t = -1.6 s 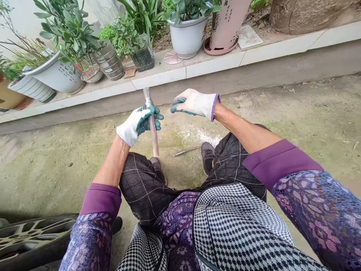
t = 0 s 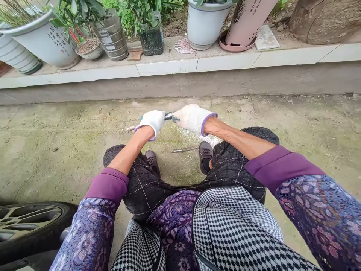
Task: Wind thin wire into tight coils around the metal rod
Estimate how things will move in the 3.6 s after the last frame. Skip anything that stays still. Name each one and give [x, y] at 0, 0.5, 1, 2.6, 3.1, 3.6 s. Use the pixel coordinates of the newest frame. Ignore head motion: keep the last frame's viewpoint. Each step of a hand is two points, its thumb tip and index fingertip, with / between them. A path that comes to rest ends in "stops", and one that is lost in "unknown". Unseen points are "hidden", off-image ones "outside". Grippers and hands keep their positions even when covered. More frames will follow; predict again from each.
small stick wire spool: [185, 149] [183, 142] [185, 145] [178, 149] stops
left hand: [162, 119]/[162, 121] [168, 129]/[168, 130] unknown
right hand: [176, 120]/[178, 123] [174, 115]/[172, 118] [170, 120]/[173, 123] [175, 116]/[177, 119] [174, 114]/[172, 116] [171, 123]/[173, 125]

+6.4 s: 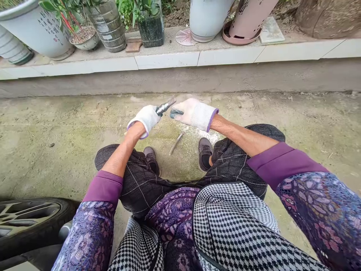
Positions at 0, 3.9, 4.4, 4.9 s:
metal rod with wire coil: hidden [156, 111] [156, 117] [160, 125]
small stick wire spool: [176, 144] [175, 139] [179, 136] [177, 139]
right hand: [173, 116]/[174, 118] [170, 110]/[169, 111] [175, 115]/[177, 116] [171, 118]/[172, 119]

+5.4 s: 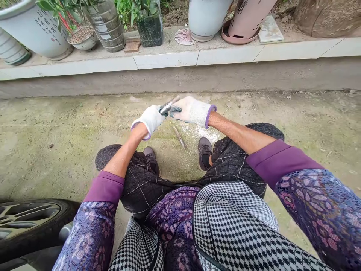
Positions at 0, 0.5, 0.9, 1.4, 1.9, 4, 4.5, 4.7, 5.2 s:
metal rod with wire coil: [156, 114] [163, 126] [161, 113] [166, 111] [144, 110] [153, 115] [162, 123] [158, 120] [151, 116]
small stick wire spool: [178, 138] [179, 137] [180, 138] [183, 138] [185, 137] [186, 141] stops
left hand: [165, 117]/[166, 118] [166, 131]/[168, 131] [171, 119]/[173, 118] [175, 123]/[180, 127] [148, 113]/[146, 114] [152, 117]/[151, 117] [160, 126]/[161, 123] [159, 124]/[159, 120] [151, 118]/[150, 118]

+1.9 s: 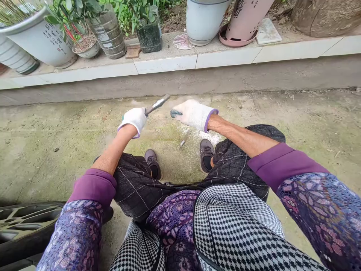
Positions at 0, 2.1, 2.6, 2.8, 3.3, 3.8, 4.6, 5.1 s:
metal rod with wire coil: [144, 114] [153, 119] [162, 126] [158, 123] [152, 119] [162, 129] [153, 120] [161, 129]
left hand: [148, 116]/[147, 118] [152, 120]/[152, 120] [160, 128]/[161, 126] [159, 127]/[159, 123] [151, 121]/[151, 122] [162, 132]/[162, 131] [155, 122]/[153, 123] [160, 131]/[160, 132]
right hand: [176, 115]/[177, 119] [175, 121]/[177, 123] [180, 115]/[178, 117] [174, 115]/[171, 118] [172, 124]/[175, 128] [179, 113]/[179, 116] [173, 126]/[173, 129] [181, 120]/[180, 122]

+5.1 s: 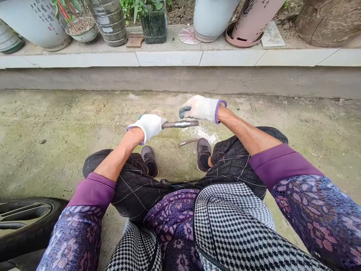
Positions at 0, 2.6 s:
small stick wire spool: [188, 142] [193, 135]

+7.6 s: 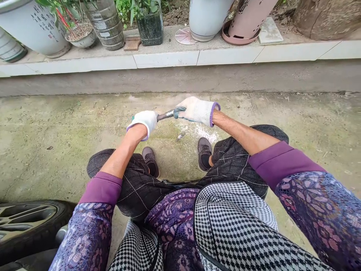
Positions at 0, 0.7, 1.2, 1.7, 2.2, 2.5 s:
metal rod with wire coil: [157, 118] [154, 107] [152, 94] [164, 76] [183, 84] [166, 89]
small stick wire spool: hidden [186, 140] [179, 138] [177, 128] [174, 122] [169, 136]

